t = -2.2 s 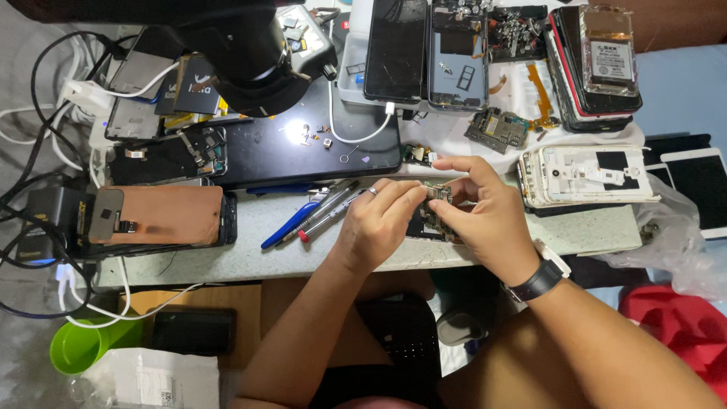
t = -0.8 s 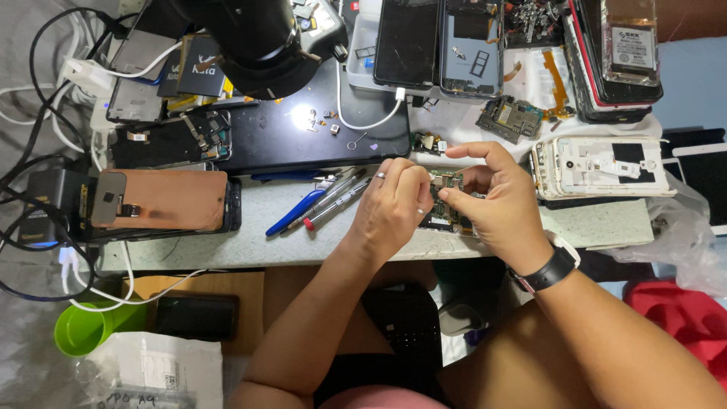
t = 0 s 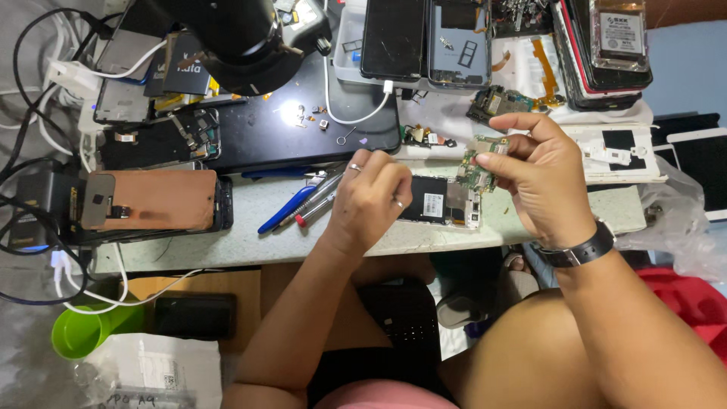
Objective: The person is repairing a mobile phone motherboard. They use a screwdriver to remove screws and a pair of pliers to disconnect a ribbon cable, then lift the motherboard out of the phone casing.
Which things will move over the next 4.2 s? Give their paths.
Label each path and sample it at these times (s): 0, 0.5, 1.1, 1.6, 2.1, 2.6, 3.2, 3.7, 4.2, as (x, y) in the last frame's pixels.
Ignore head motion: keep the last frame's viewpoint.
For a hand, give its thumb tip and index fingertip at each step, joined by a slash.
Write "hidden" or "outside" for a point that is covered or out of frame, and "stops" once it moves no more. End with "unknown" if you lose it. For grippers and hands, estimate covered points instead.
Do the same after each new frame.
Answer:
green phone motherboard: (480, 164) (473, 175) (453, 200) (456, 201) (456, 202) (455, 196) (441, 184) (431, 173) (430, 174)
left hand: (402, 182)/(402, 181) (420, 199)/(406, 203) (418, 204)/(434, 191) (426, 211)/(440, 195) (426, 215)/(440, 195) (432, 208)/(437, 192) (426, 190)/(420, 175) stops
right hand: (483, 159)/(494, 124) (475, 164)/(480, 134) (447, 200)/(438, 157) (452, 198)/(442, 152) (447, 206)/(434, 155) (448, 201)/(435, 153) (456, 170)/(437, 149) (450, 165)/(438, 157) (441, 176)/(428, 158)

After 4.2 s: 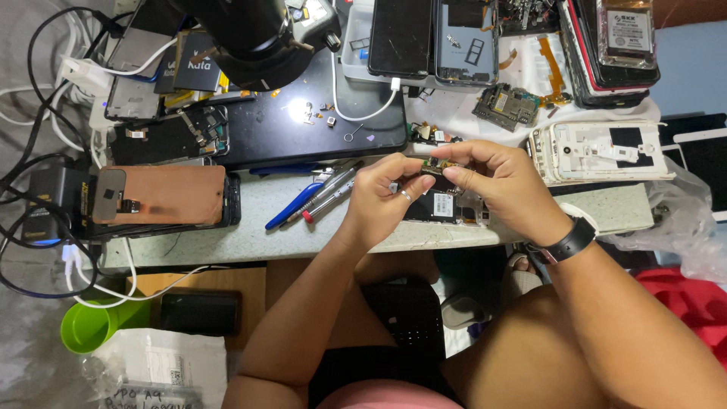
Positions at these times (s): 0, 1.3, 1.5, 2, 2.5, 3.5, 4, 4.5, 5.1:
green phone motherboard: (437, 170) (436, 176) (434, 176) (423, 178) (413, 182) (409, 179) (404, 168) (413, 168) (420, 197)
small phone camera module: hidden hidden hidden hidden hidden hidden (418, 148) (438, 128) (320, 118)
left hand: (432, 182)/(428, 170) (432, 180)/(429, 168) (429, 175)/(426, 168) (416, 164)/(413, 165) (404, 160)/(401, 165) (403, 161)/(405, 160) (390, 152)/(393, 147) (405, 164)/(403, 155) (418, 201)/(415, 190)
right hand: (449, 173)/(436, 155) (445, 176)/(444, 169) (444, 174)/(447, 167) (428, 167)/(436, 164) (416, 169)/(417, 165) (416, 165)/(423, 157) (423, 157)/(429, 145) (453, 131)/(449, 124) (329, 115)/(329, 109)

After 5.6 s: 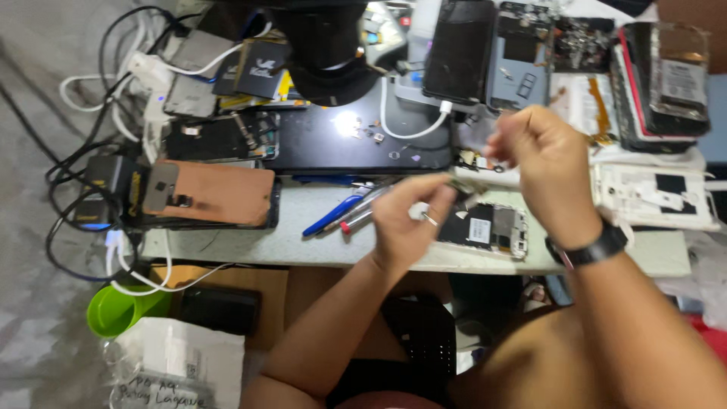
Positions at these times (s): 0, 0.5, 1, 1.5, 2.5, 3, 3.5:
green phone motherboard: (459, 189) (461, 178) (462, 179) (460, 181) (476, 166) (467, 173) (464, 182)
left hand: (450, 191)/(446, 175) (444, 181)/(440, 150) (441, 183)/(442, 155) (440, 183)/(442, 157) (449, 182)/(455, 162) (443, 178)/(444, 163) (452, 182)/(450, 172)
right hand: (496, 121)/(491, 139) (483, 182)/(482, 159) (488, 183)/(486, 162) (486, 183)/(484, 164) (491, 176)/(490, 151) (484, 181)/(477, 155) (479, 189)/(471, 161)

